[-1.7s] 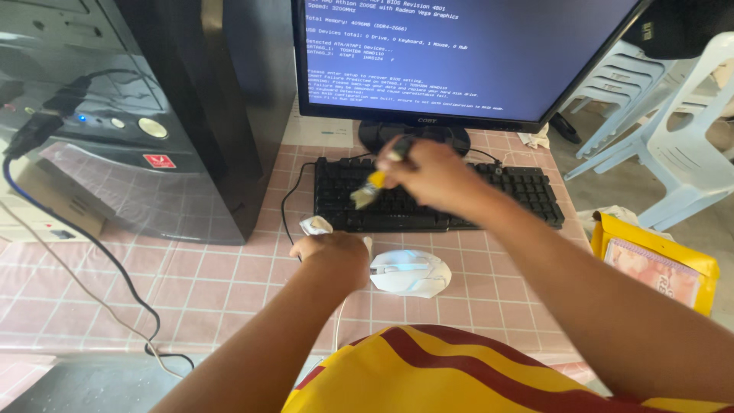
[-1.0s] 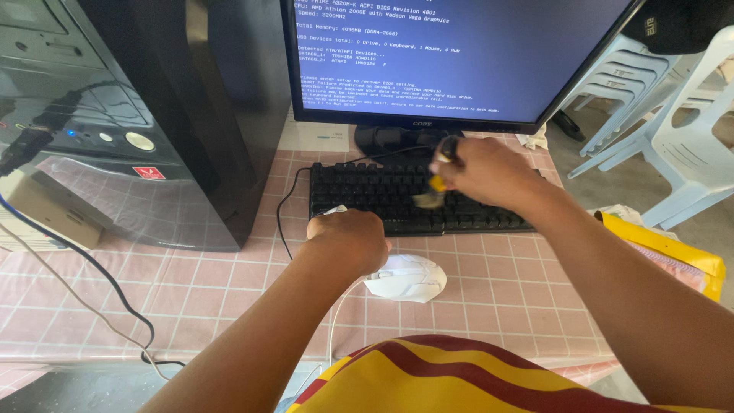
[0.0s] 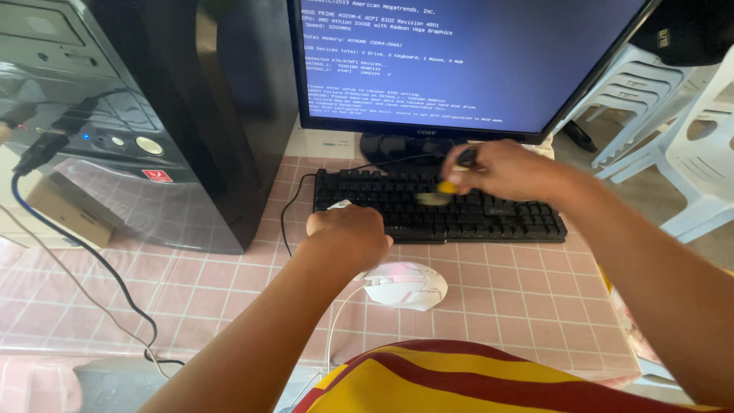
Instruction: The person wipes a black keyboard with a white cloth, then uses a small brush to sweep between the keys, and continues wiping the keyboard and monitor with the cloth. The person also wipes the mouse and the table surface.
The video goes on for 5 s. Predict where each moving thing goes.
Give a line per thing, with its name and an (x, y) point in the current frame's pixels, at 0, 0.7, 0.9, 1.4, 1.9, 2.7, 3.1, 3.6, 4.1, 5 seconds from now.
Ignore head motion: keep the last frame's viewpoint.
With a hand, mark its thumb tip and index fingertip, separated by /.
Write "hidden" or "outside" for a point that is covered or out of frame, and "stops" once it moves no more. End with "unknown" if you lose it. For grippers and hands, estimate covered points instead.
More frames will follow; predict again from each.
small yellow-handled brush: (450, 184) (480, 150) (471, 151) (487, 177) (540, 180) (543, 167) (568, 173) (607, 175) (524, 185) (558, 196)
white cleaning cloth: (339, 205) (346, 192) (346, 197) (381, 214) (508, 260) (470, 246) (482, 245) (473, 218) (440, 220) (406, 214)
left hand: (387, 241)/(361, 251) (394, 229)/(369, 232) (397, 230)/(371, 234) (432, 247)/(406, 248) (500, 238)/(501, 209) (521, 317)/(512, 287) (532, 295)/(518, 274) (475, 203)/(473, 186) (439, 178)/(439, 178) (399, 174)/(400, 175)
right hand: (451, 177)/(450, 179) (476, 125)/(489, 145) (462, 130)/(469, 143) (477, 160)/(472, 156) (519, 158)/(514, 156) (541, 151)/(533, 150) (566, 152)/(559, 152) (570, 156)/(575, 159) (535, 164)/(529, 167) (547, 176)/(554, 182)

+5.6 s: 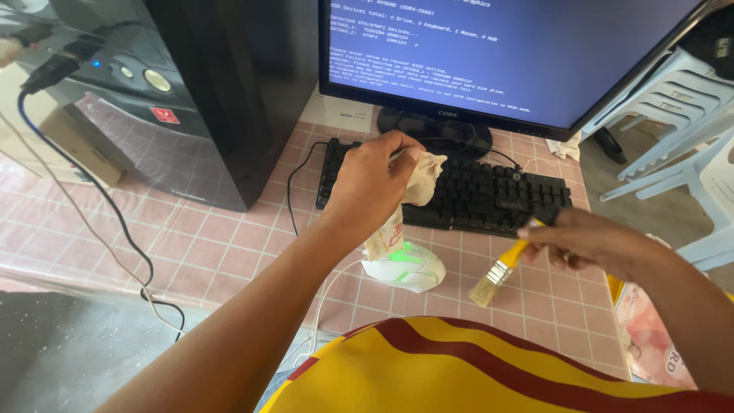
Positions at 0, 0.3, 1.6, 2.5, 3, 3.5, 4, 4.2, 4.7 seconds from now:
white cleaning cloth: (414, 192) (417, 193) (441, 187) (464, 214) (542, 186) (586, 169) (539, 167) (532, 166) (559, 176)
left hand: (416, 150)/(417, 154) (415, 158)/(419, 162) (442, 155)/(445, 159) (467, 159)/(473, 160) (440, 186)/(447, 180) (422, 185)/(428, 181) (440, 183)/(448, 179) stops
right hand: (522, 234)/(532, 251) (542, 214)/(564, 208) (516, 199)/(524, 198) (495, 207)/(475, 202) (556, 178)/(549, 154) (599, 165)/(586, 150) (568, 180)/(551, 174) (563, 173)/(543, 168) (575, 183)/(564, 177)

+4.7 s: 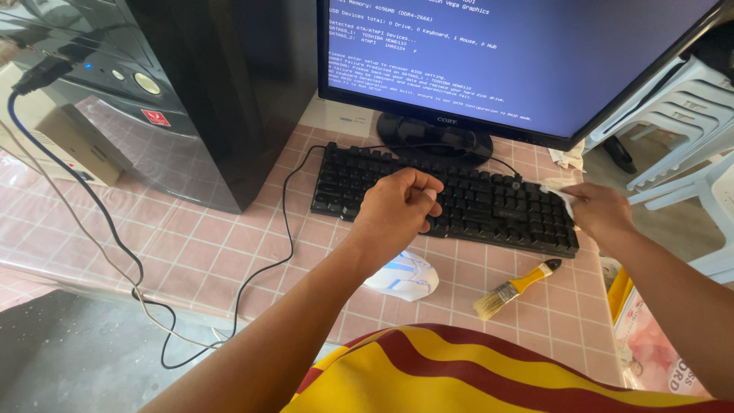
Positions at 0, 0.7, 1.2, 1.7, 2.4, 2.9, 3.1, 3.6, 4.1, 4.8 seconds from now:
white cleaning cloth: (560, 192) (584, 250) (482, 201) (519, 220) (484, 193) (482, 201) (475, 188) (480, 210) (460, 197) (434, 203)
left hand: (432, 193)/(439, 191) (451, 217)/(454, 209) (475, 189)/(476, 182) (523, 267)/(527, 246) (474, 180)/(459, 186) (471, 151)/(473, 173) (461, 142)/(462, 166) (486, 187)/(474, 189) (403, 217)/(380, 172) (382, 222)/(357, 176)
right hand: (575, 200)/(565, 193) (580, 226)/(587, 233) (498, 182)/(478, 188) (528, 200)/(504, 203) (524, 199)/(511, 199) (512, 186)/(489, 187) (510, 193)/(506, 194) (485, 185)/(468, 186) (460, 213)/(478, 190) (423, 229)/(432, 199)

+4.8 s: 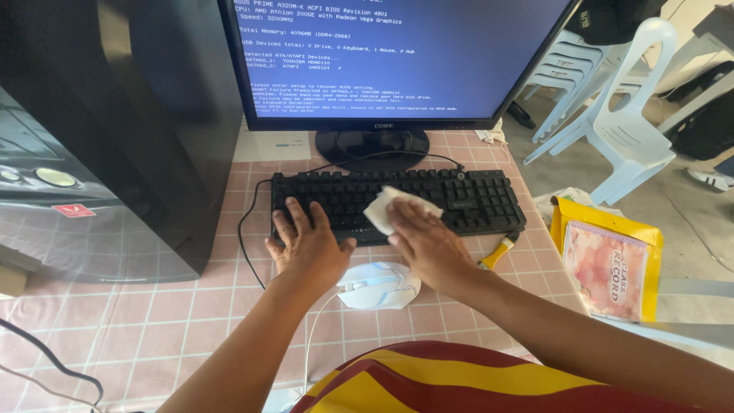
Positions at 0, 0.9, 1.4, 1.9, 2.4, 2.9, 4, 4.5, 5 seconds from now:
white cleaning cloth: (397, 208) (404, 196) (368, 203) (351, 204) (295, 211) (412, 193) (340, 190) (471, 160) (436, 132)
left hand: (353, 241)/(312, 201) (323, 253)/(266, 188) (322, 254)/(267, 189) (313, 256)/(260, 197) (289, 251)/(262, 224) (289, 252)/(260, 224) (309, 240)/(263, 212) (287, 149)/(252, 134) (266, 93)/(246, 64)
right hand: (395, 236)/(394, 204) (380, 227)/(393, 196) (354, 236)/(360, 200) (349, 235)/(349, 223) (306, 242)/(310, 228) (426, 192)/(422, 183) (348, 215)/(338, 194) (484, 141)/(474, 145) (452, 120)/(445, 121)

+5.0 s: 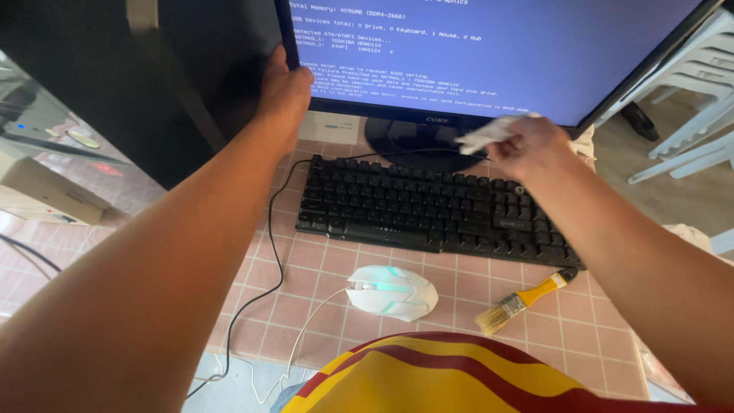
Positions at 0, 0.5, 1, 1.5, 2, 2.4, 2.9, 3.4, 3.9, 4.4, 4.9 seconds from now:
white cleaning cloth: (493, 133) (325, 117) (358, 129) (465, 137) (464, 136) (379, 131) (445, 131) (419, 140) (372, 137) (448, 136) (412, 136)
left hand: (309, 74)/(297, 41) (296, 69)/(284, 33) (308, 76)/(299, 45) (340, 137)/(322, 127) (364, 153)/(357, 154) (369, 155)/(365, 158) (338, 175)/(315, 150) (283, 185)/(282, 157) (295, 160)/(290, 149) (338, 201)/(338, 162) (328, 227)/(281, 188)
right hand: (514, 122)/(507, 122) (344, 104)/(333, 108) (359, 136)/(368, 124) (457, 139)/(462, 146) (464, 138)/(466, 138) (376, 144)/(378, 127) (449, 146)/(449, 134) (418, 162)/(420, 148) (386, 151)/(381, 136) (439, 148)/(440, 135) (418, 154)/(417, 143)

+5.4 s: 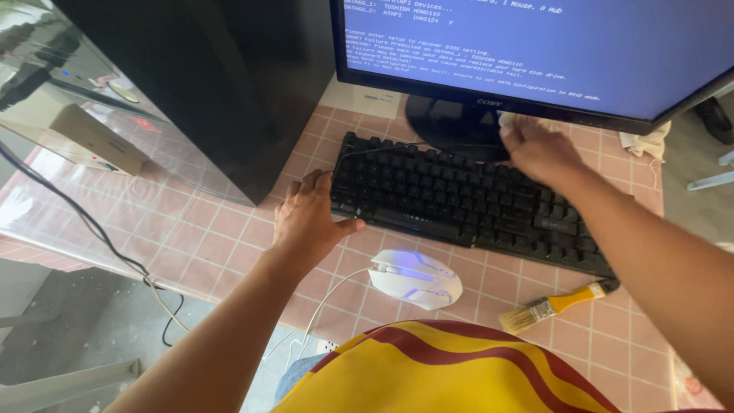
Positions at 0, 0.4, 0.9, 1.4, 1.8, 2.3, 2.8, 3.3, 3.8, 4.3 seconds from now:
white cleaning cloth: (516, 123) (420, 110) (524, 123) (405, 113) (516, 134) (352, 53) (647, 116) (532, 57) outside (535, 52)
left hand: (361, 227)/(332, 173) (368, 226)/(340, 175) (369, 221)/(339, 171) (366, 222)/(336, 174) (370, 224)/(339, 174) (365, 225)/(330, 179) (364, 223)/(330, 173) (366, 225)/(334, 176) (378, 206)/(318, 150) outside
right hand: (503, 127)/(514, 117) (414, 128)/(418, 115) (520, 122)/(529, 114) (426, 126)/(416, 109) (539, 130)/(535, 126) (373, 40)/(365, 50) (676, 106)/(657, 103) outside outside (541, 63)/(535, 61)

